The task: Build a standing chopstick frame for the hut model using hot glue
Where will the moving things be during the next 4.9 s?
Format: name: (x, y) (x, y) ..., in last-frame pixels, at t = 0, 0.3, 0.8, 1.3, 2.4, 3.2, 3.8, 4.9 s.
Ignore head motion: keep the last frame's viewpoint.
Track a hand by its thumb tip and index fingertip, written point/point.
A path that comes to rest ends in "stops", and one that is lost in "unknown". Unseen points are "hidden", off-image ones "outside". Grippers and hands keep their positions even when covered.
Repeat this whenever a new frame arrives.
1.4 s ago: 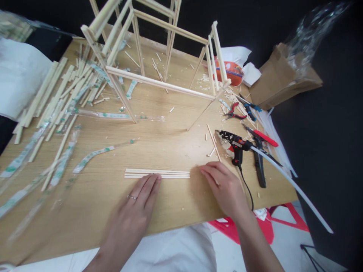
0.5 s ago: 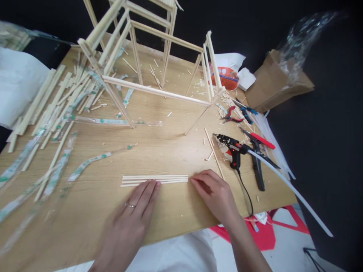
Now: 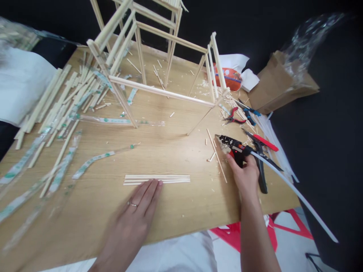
black hot glue gun: (236, 147) (244, 151) (198, 193) (193, 193) (214, 194) (218, 194) (217, 193) (220, 180)
right hand: (229, 155)/(235, 152) (235, 163)/(234, 160) (197, 208)/(195, 209) (195, 209)/(190, 198) (214, 208)/(211, 206) (216, 207)/(213, 203) (215, 207)/(213, 202) (206, 191)/(211, 181)

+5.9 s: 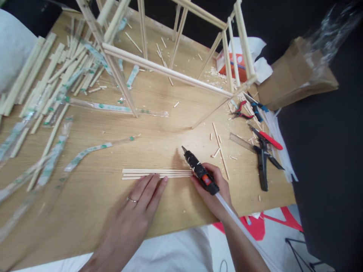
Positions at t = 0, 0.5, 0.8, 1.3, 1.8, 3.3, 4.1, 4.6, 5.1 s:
black hot glue gun: (200, 172) (213, 177) (201, 191) (201, 188) (200, 188) (165, 182) (159, 181) (157, 181) (207, 184)
left hand: (143, 203)/(164, 181) (130, 202)/(143, 184) (117, 188)/(121, 180) (120, 185)/(122, 178) (117, 184)/(122, 178) stops
right hand: (198, 180)/(200, 166) (201, 184)/(209, 172) (194, 204)/(195, 193) (193, 200)/(196, 193) (193, 200)/(195, 191) (158, 196)/(161, 171) (151, 197)/(154, 171) (149, 198)/(153, 171) (197, 195)/(199, 175)

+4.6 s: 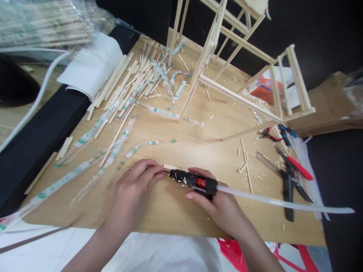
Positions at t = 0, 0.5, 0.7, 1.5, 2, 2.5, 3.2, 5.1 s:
black hot glue gun: (195, 181) (240, 196) (221, 195) (196, 186) (197, 186) (195, 188) (195, 188) (264, 184)
left hand: (161, 174)/(163, 171) (162, 174)/(162, 171) (160, 177)/(162, 175) (160, 177)/(163, 174) (160, 179)/(164, 174) (159, 179)/(163, 174) (158, 179)/(163, 175) (176, 187)/(185, 178)
right hand: (189, 194)/(191, 171) (229, 203)/(228, 185) (212, 206)/(212, 184) (188, 199)/(191, 176) (190, 196)/(192, 176) (188, 197)/(191, 178) (189, 198)/(191, 179) (248, 187)/(245, 183)

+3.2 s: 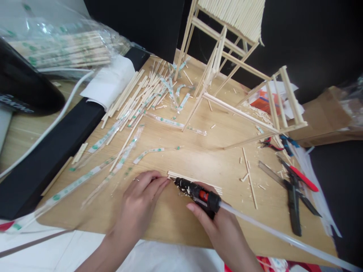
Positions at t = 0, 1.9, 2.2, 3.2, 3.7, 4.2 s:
black hot glue gun: (199, 194) (265, 192) (258, 179) stops
left hand: (163, 185)/(167, 181) (180, 193)/(188, 185) (197, 194)/(200, 187) (197, 189)/(201, 184) stops
right hand: (193, 205)/(195, 186) (250, 196)/(248, 192) (246, 185)/(251, 177) (229, 198)/(224, 193) stops

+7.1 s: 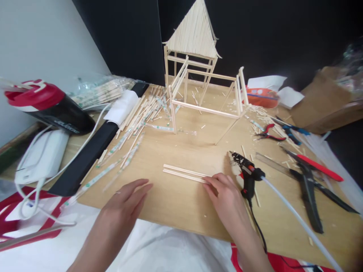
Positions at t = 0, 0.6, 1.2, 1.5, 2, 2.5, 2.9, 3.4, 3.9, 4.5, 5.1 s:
pair of wooden chopsticks: (186, 171) (187, 171) (188, 171) (188, 167) (199, 108) (201, 104) (199, 106) (197, 103) stops
left hand: (141, 198)/(148, 185) (171, 164)/(172, 170) (172, 167)/(174, 173) (169, 165)/(177, 168) (196, 118)/(194, 118) (212, 100)/(212, 106) (207, 101)/(207, 112) (169, 88)/(168, 81) (172, 84)/(173, 83) (171, 83)/(174, 83) (168, 82)/(173, 86)
right hand: (208, 185)/(203, 182) (209, 174)/(203, 178) (209, 175)/(204, 178) (208, 171)/(205, 173) (243, 122)/(234, 122) (241, 110)/(234, 106) (237, 108)/(232, 104) (235, 108)/(232, 102) (236, 107)/(233, 100) (237, 108)/(233, 100) (233, 108)/(230, 98)

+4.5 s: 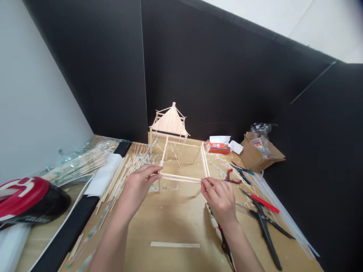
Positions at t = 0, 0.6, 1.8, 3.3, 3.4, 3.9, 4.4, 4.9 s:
black hot glue gun: (217, 228) (217, 228) hidden hidden hidden hidden (219, 223) (230, 216)
pair of wooden chopsticks: (181, 177) (180, 176) (184, 176) (183, 175) (183, 174) (181, 174) (180, 176) (171, 173)
left hand: (161, 173)/(162, 170) (159, 173)/(162, 172) (162, 175)/(161, 170) (195, 179)/(195, 177) (195, 178)/(195, 177) (194, 177)/(195, 176) (196, 178)/(195, 178) (185, 177)/(186, 174)
right hand: (205, 183)/(202, 180) (203, 184)/(200, 180) (210, 183)/(210, 176) (212, 182)/(209, 176) (212, 183)/(210, 176) (214, 210)/(214, 198) (225, 244)/(233, 236) (225, 221)/(222, 213)

